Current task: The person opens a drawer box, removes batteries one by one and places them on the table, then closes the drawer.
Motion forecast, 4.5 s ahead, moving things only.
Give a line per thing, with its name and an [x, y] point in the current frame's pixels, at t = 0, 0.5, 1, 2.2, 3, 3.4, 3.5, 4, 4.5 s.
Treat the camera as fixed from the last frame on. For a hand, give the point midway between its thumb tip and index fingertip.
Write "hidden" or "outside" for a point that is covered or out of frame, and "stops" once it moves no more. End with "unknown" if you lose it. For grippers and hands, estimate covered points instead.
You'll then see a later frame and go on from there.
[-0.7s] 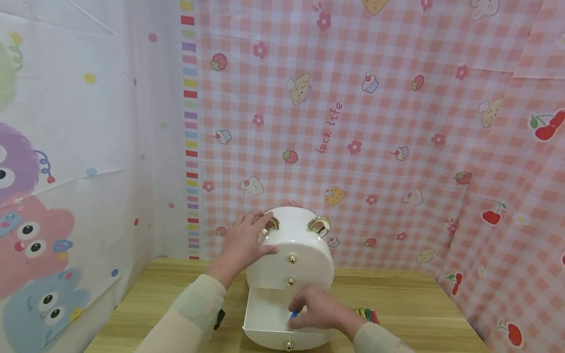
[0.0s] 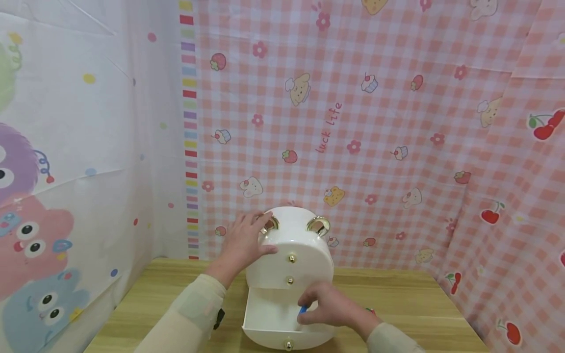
blue battery: [303, 310] [312, 310] [336, 309] [368, 305] [386, 304] [385, 309] [384, 310] [382, 314] [381, 315]
right hand: [297, 308] [306, 309] [327, 307] [357, 302] [373, 300] [375, 304] [374, 305] stops

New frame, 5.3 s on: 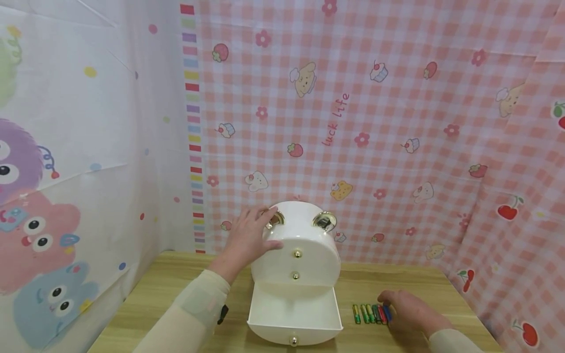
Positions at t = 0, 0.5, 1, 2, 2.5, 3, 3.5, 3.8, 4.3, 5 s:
right hand: [379, 306] [380, 308] [379, 308] [355, 321] [343, 330] [334, 338] [322, 339] [311, 344] [295, 343] [289, 339]

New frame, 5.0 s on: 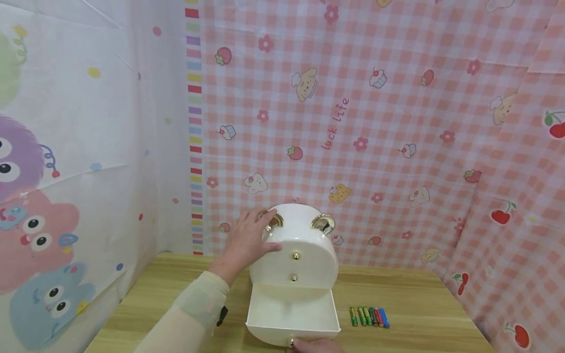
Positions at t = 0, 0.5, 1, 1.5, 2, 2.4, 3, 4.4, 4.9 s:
white drawer with gold knob: [292, 324] [293, 321] [292, 318] [292, 314] [292, 311] [292, 307] [292, 303] [292, 295] [291, 294]
right hand: [288, 341] [287, 338] [286, 332] [287, 327] [286, 321] [286, 317] [288, 308] [287, 296] [287, 294]

